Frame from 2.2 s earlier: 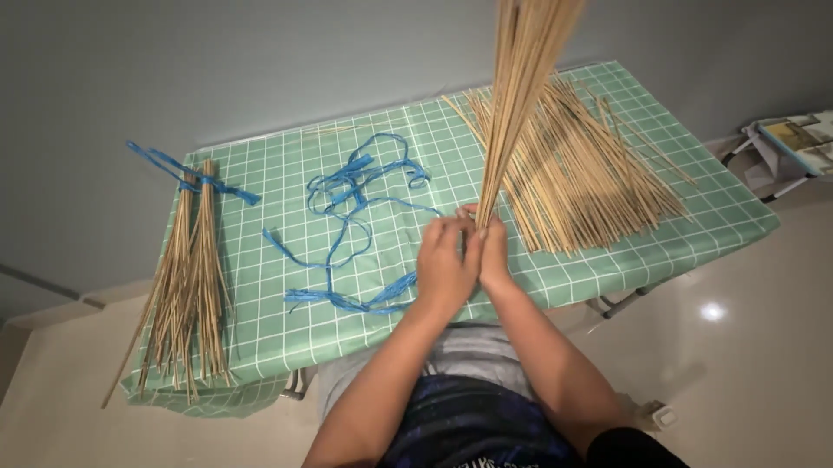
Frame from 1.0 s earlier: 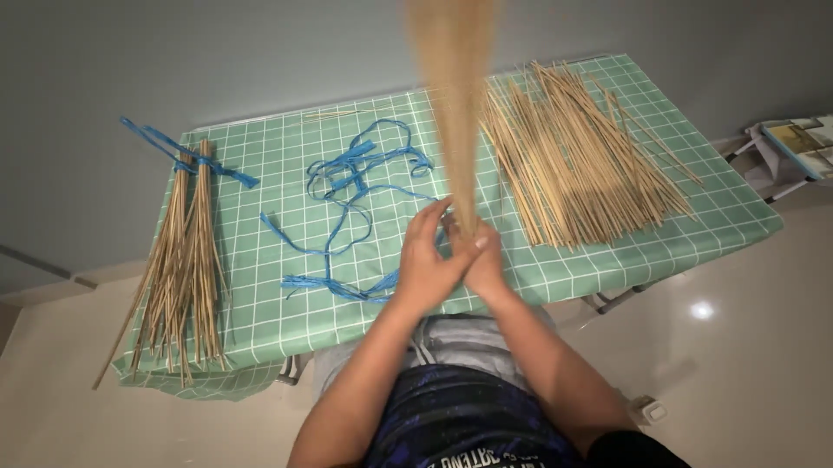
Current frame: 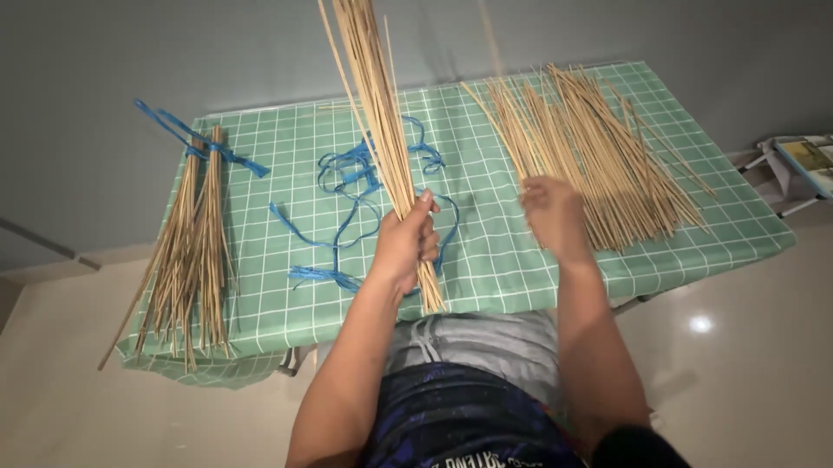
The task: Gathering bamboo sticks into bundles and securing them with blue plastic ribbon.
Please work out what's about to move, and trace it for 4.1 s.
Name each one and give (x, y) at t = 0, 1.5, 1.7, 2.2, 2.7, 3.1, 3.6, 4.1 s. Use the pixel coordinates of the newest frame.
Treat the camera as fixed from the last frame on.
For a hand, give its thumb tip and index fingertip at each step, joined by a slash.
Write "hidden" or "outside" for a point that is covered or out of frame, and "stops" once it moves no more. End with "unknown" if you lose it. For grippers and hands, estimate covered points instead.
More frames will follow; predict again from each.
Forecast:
bundle of bamboo sticks: (385, 137) (488, 127) (437, 115) (425, 113) (527, 119) (548, 115) (388, 122) (332, 138)
blue plastic ribbon: (456, 211) (456, 211) (456, 211) (456, 211) (456, 211) (456, 211) (456, 211) (435, 206)
left hand: (427, 191)/(437, 213) (492, 223)/(485, 256) (457, 205)/(461, 232) (447, 188)/(450, 219) (497, 231)/(481, 263) (493, 240)/(496, 240) (423, 196)/(431, 223) (391, 180)/(407, 183)
right hand: (521, 211)/(513, 193) (553, 216)/(554, 226) (544, 214)/(542, 212) (457, 243)/(454, 237) (445, 200)/(449, 171) (465, 181)/(467, 171) (490, 155)/(484, 159) (438, 216)/(433, 206)

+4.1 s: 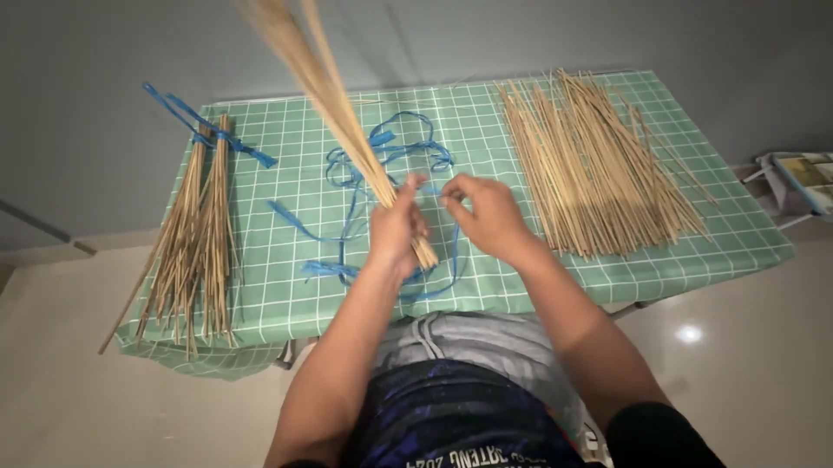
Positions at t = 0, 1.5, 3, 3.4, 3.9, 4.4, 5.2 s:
bundle of bamboo sticks: (345, 127) (322, 125) (273, 165) (315, 275) (363, 273) (372, 271) (377, 268)
blue plastic ribbon: (450, 198) (475, 219) (502, 271) (531, 193) (461, 202) (469, 226) (467, 219)
left hand: (402, 172)/(418, 175) (396, 153)/(417, 195) (445, 247)/(433, 232) (450, 267)/(413, 280) (455, 208)/(447, 202) (441, 186)/(459, 215) (452, 183)/(441, 225)
right hand: (448, 210)/(443, 200) (441, 208)/(432, 211) (461, 269)/(469, 272) (491, 189)/(487, 200) (484, 224)/(471, 222) (490, 239)/(475, 225) (480, 238)/(468, 229)

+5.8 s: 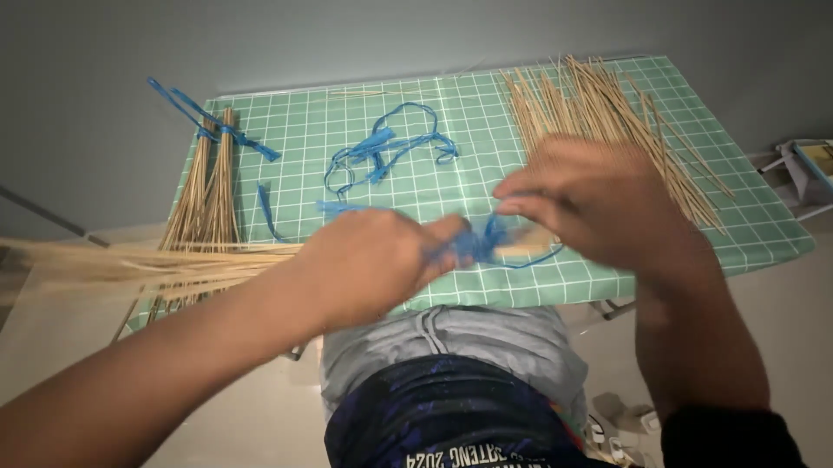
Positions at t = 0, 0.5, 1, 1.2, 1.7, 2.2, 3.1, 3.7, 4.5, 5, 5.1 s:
bundle of bamboo sticks: (280, 263) (272, 270) (289, 259) (269, 267) (240, 240) (255, 220) (237, 230) (251, 232) (249, 245) (265, 246) (257, 266)
blue plastic ribbon: (489, 239) (442, 210) (480, 265) (447, 216) (459, 263) (467, 219) (453, 256) (477, 294) (452, 232) (464, 202) (460, 239)
left hand: (454, 270)/(449, 249) (445, 240)/(418, 214) (470, 281)/(443, 241) (441, 232)/(408, 204) (402, 245)/(395, 253) (449, 211)/(401, 205) (417, 251)/(406, 256) (445, 311)/(440, 310) (409, 255)/(411, 260) (434, 207)/(407, 217) (424, 257)/(420, 260)
right hand: (501, 212)/(502, 200) (456, 264)/(450, 255) (472, 239)/(468, 245) (446, 252)/(433, 236) (514, 258)/(493, 233) (473, 274)/(462, 274) (531, 301)/(537, 293) (524, 241)/(519, 245) (503, 303)/(504, 292) (513, 277)/(514, 269) (516, 267)/(513, 266)

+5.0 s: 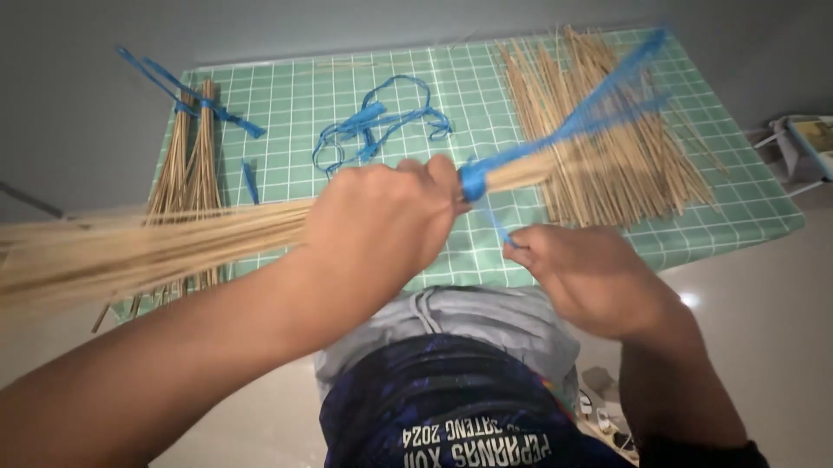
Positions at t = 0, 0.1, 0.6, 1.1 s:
bundle of bamboo sticks: (260, 227) (253, 247) (365, 283) (408, 292)
blue plastic ribbon: (472, 182) (469, 222) (502, 240) (472, 199)
left hand: (442, 187)/(414, 198) (429, 240)/(424, 242) (492, 252)/(468, 275) (476, 206)/(477, 208)
right hand: (523, 263)/(523, 254) (527, 253)/(524, 252) (533, 260)/(519, 263) (488, 205)/(484, 211)

